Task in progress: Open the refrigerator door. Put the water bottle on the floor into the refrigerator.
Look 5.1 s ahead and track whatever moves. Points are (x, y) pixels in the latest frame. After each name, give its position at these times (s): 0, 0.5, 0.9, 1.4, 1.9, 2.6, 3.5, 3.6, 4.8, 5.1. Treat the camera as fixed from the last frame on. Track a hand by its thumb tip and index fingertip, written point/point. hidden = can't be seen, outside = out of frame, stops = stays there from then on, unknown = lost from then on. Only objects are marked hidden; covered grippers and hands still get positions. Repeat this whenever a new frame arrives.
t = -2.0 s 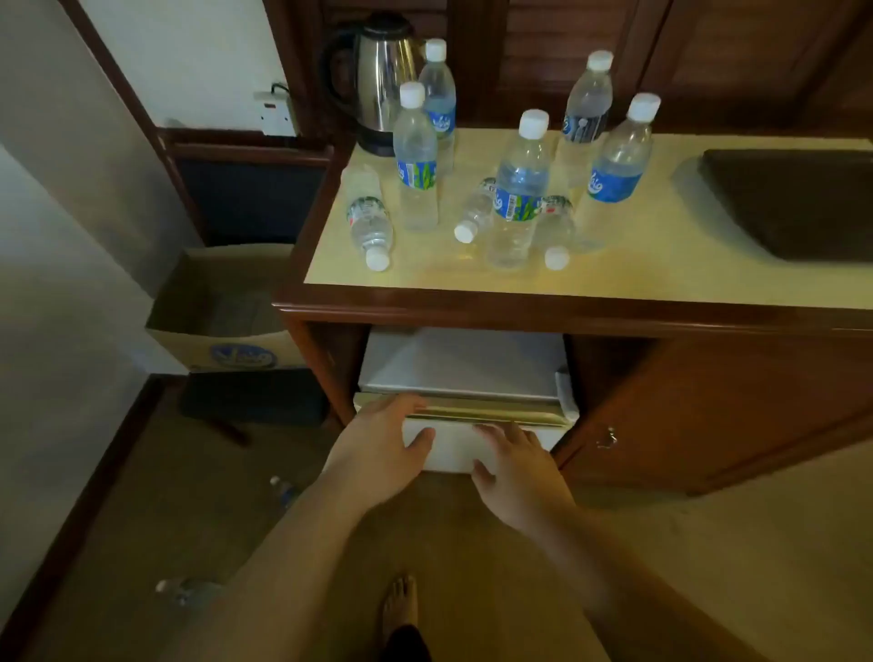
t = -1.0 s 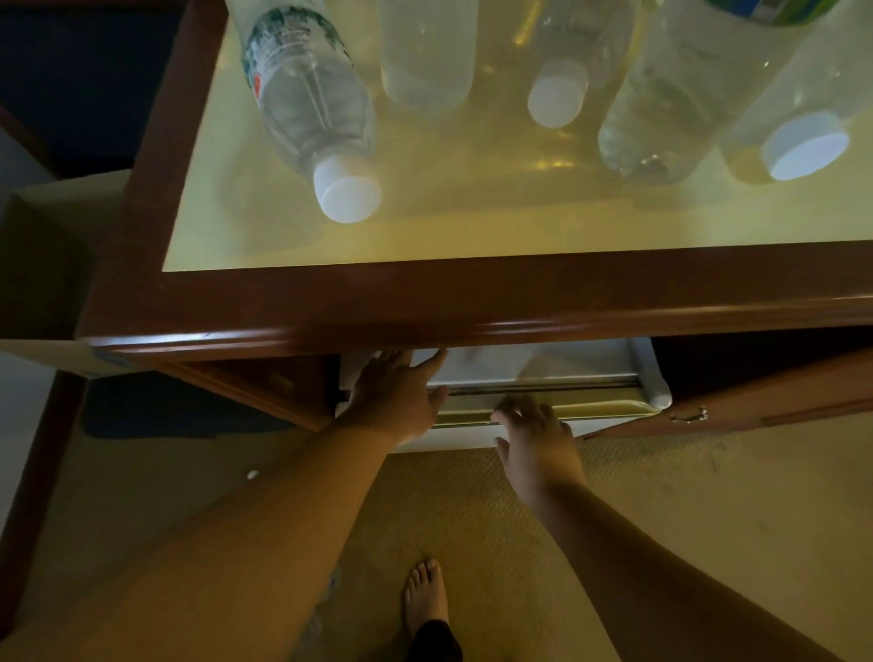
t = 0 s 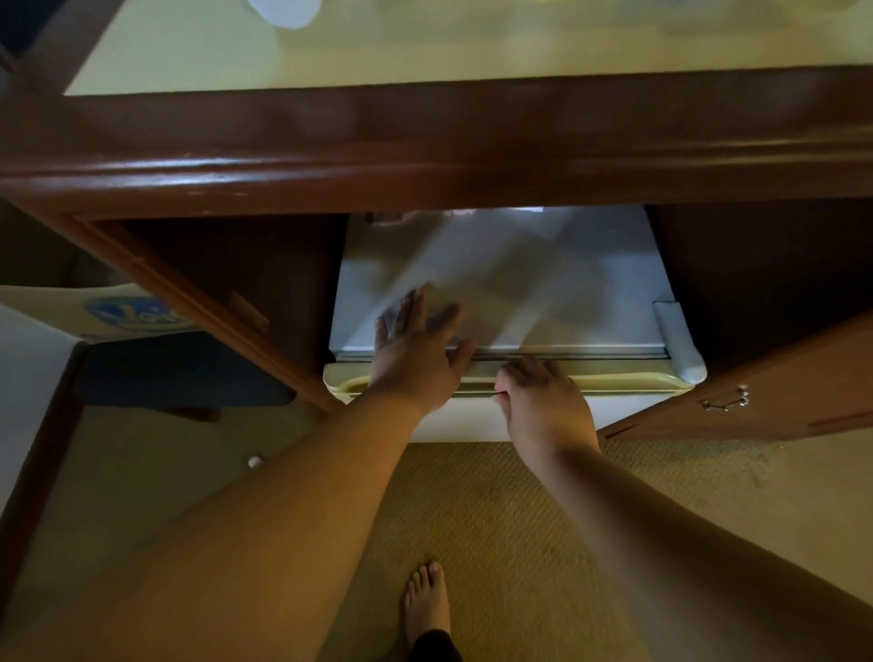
white refrigerator door with gold trim: (502, 396) (501, 404) (503, 485) (639, 586) (776, 572) (770, 546) (636, 435) stops
water bottle with white label and red logo: hidden hidden hidden hidden hidden hidden (243, 613) (243, 613) (341, 498) (421, 438)
water bottle with blue-green label: hidden hidden hidden hidden hidden hidden outside outside (312, 528) (371, 477)
left hand: (469, 338)/(459, 303) (474, 336)/(458, 301) (467, 345)/(457, 303) (557, 399)/(538, 341) (564, 410)/(542, 339) (557, 414)/(536, 340) outside outside (310, 523)/(303, 511) (364, 477)/(360, 456)
right hand: (501, 400)/(508, 390) (502, 409)/(509, 401) (558, 516)/(560, 506) (687, 516)/(721, 475) (734, 501)/(789, 452) (730, 520)/(789, 445) (287, 647)/(259, 600) (274, 641)/(247, 601) (341, 492)/(336, 477) (420, 430)/(420, 417)

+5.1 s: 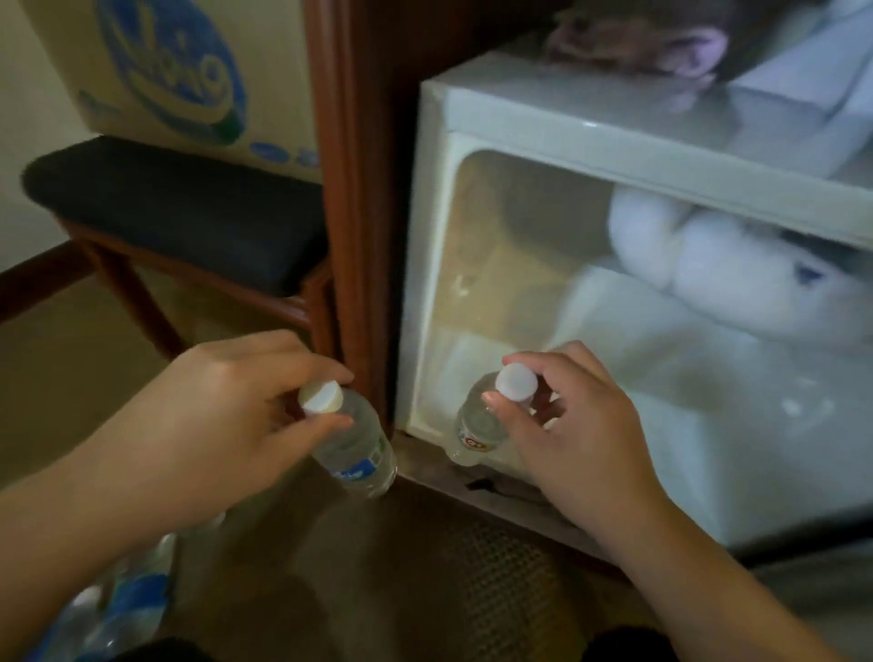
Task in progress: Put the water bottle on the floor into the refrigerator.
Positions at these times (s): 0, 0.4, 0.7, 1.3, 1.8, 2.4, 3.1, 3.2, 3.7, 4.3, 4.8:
water bottle with white label and red logo: (484, 416) (643, 398) (679, 372) (700, 373) (714, 380) (721, 376) stops
water bottle with blue-green label: (355, 444) (528, 420) (567, 381) (567, 386) (585, 385) (629, 356) (645, 346) (652, 348) (672, 356) (660, 363) (660, 363)
left hand: (345, 425)/(359, 380) (548, 392)/(545, 346) (588, 351)/(578, 319) (596, 349)/(586, 312) (619, 341)/(602, 307) (655, 320)/(645, 306) (656, 369)/(637, 330) (663, 369)/(645, 331) (688, 376)/(663, 337) (642, 401)/(605, 352) (284, 433)/(280, 408)
right hand: (490, 396)/(498, 373) (657, 369)/(668, 363) (706, 351)/(718, 347) (732, 332)/(751, 343) (659, 412)/(695, 406) (595, 451)/(611, 424) (587, 451)/(603, 431) (593, 449)/(607, 424) (592, 451)/(602, 428) (594, 450)/(613, 427) (371, 441)/(358, 419)

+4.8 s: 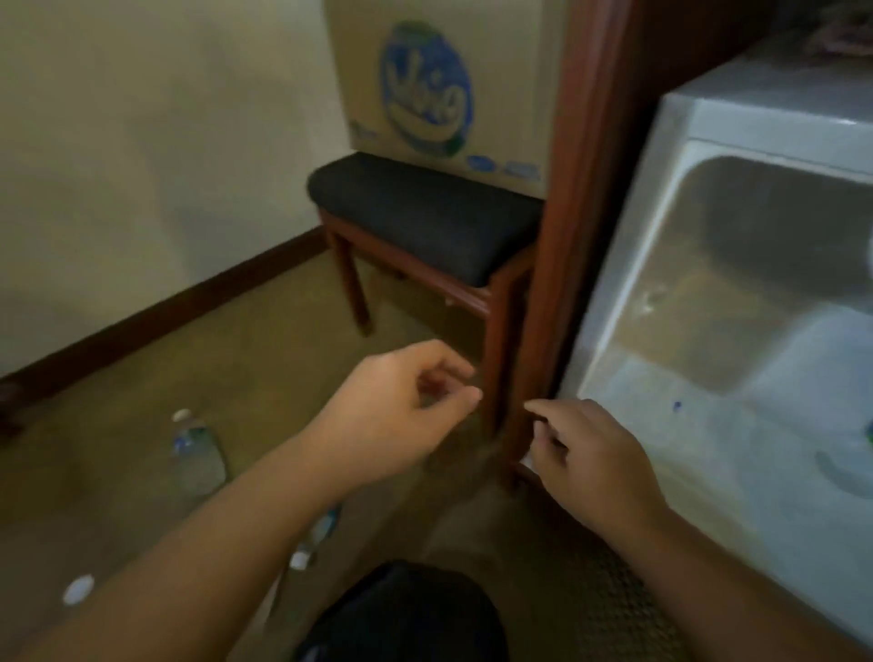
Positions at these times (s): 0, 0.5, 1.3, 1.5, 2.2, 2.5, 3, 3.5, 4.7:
water bottle with blue-green label: hidden (216, 566) (235, 568) (226, 585) (298, 536) (520, 469) (831, 452) (850, 423) (847, 403)
water bottle with blue label: hidden (45, 598) (94, 593) (101, 586) (244, 452) (432, 404) (729, 419) (716, 419) (690, 417)
left hand: (478, 394)/(476, 373) (180, 506)/(173, 508) (96, 579)/(92, 570) (103, 573)/(102, 564) (272, 394)/(272, 367) (462, 347)/(470, 309) (760, 367)/(757, 326) (747, 377)/(748, 337) (726, 372)/(725, 339)
right hand: (535, 428)/(525, 406) (297, 481)/(282, 459) (247, 506)/(278, 489) (237, 521)/(266, 515) (327, 508)/(329, 483) (528, 431)/(536, 415) (855, 404)/outside (872, 384)/outside (793, 420)/(842, 441)

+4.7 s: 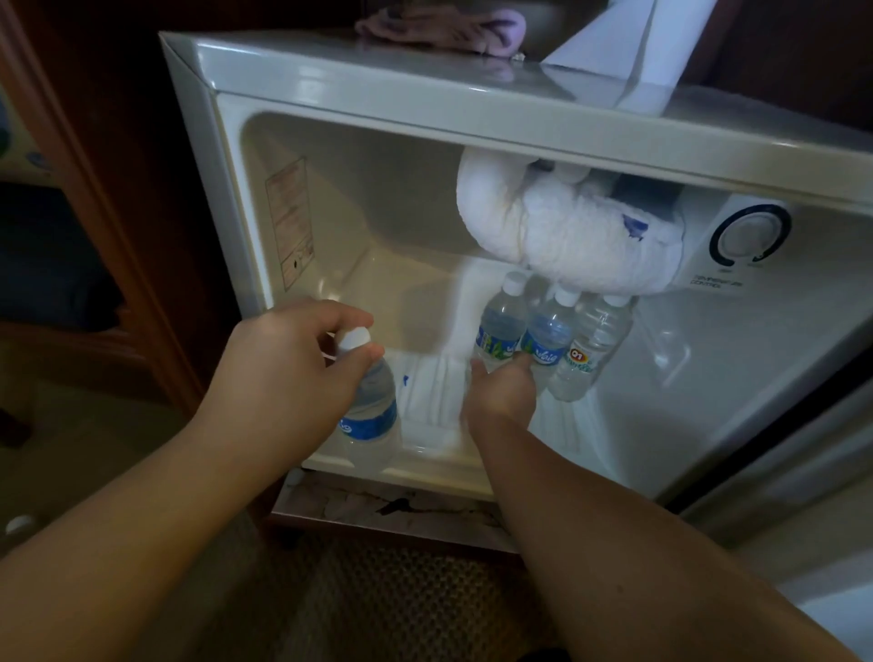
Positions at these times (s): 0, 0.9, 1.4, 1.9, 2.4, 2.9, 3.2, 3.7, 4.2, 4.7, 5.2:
water bottle with blue label: (367, 399) (436, 339) (461, 333) (463, 332) (457, 319) stops
water bottle with blue-green label: outside outside outside outside outside outside outside outside outside (98, 590) (372, 392)
water bottle with dark blue OK label: outside outside outside outside outside outside outside outside outside (34, 548) (251, 442)
left hand: (376, 342)/(371, 310) (443, 283)/(431, 264) (477, 278)/(461, 263) (486, 281)/(470, 272) (470, 329)/(440, 284) outside outside outside outside outside (234, 488)/(207, 395)
right hand: (479, 358)/(511, 361) (460, 428)/(475, 399) (457, 431)/(474, 400) (456, 431)/(472, 403) (458, 430)/(474, 403) (284, 499)/(267, 478) outside outside outside (20, 571)/(30, 522) (349, 336)/(360, 328)

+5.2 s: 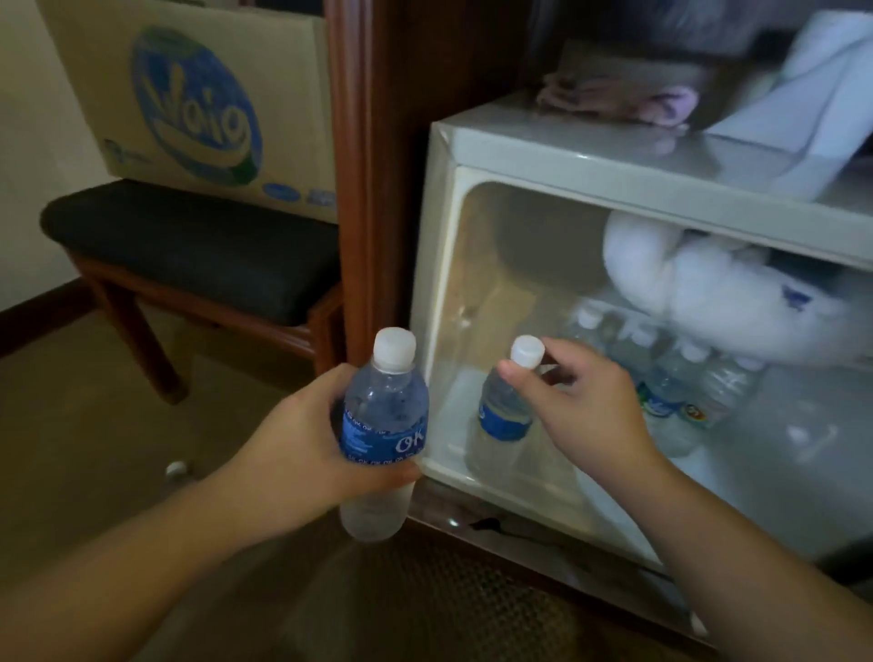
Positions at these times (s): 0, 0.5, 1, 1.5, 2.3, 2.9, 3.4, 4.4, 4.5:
water bottle with blue-green label: (503, 414) (518, 355) (524, 358) (531, 348) stops
water bottle with dark blue OK label: (382, 437) (418, 412) (442, 399) (488, 381) (494, 339) (493, 346) (495, 331) stops
left hand: (412, 474)/(396, 394) (452, 447)/(422, 371) (477, 432)/(439, 364) (518, 403)/(473, 375) (511, 357)/(481, 340) (513, 375)/(466, 353) (498, 365)/(466, 347) (9, 604)/(1, 629) outside
right hand: (506, 363)/(512, 357) (524, 313)/(537, 306) (531, 310)/(545, 286) (529, 459)/(533, 426) (526, 470)/(530, 425) (525, 467)/(530, 424) (524, 469)/(529, 426) (312, 554)/(307, 524) (232, 565)/(227, 529)

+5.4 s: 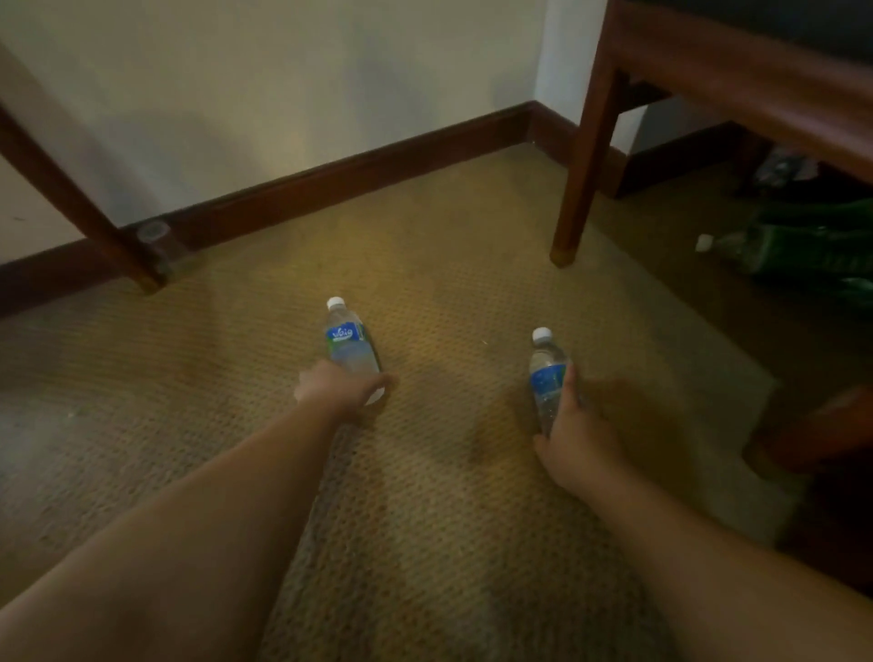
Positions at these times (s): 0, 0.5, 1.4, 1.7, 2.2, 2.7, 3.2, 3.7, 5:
water bottle with blue-green label: (550, 382) (593, 497) hidden hidden hidden hidden hidden hidden hidden
water bottle with blue-green label: (352, 351) (448, 458) hidden hidden hidden hidden hidden hidden hidden
left hand: (401, 373)/(343, 379) (484, 501)/(392, 442) unknown
right hand: (535, 430)/(579, 360) (564, 526)/(642, 454) unknown

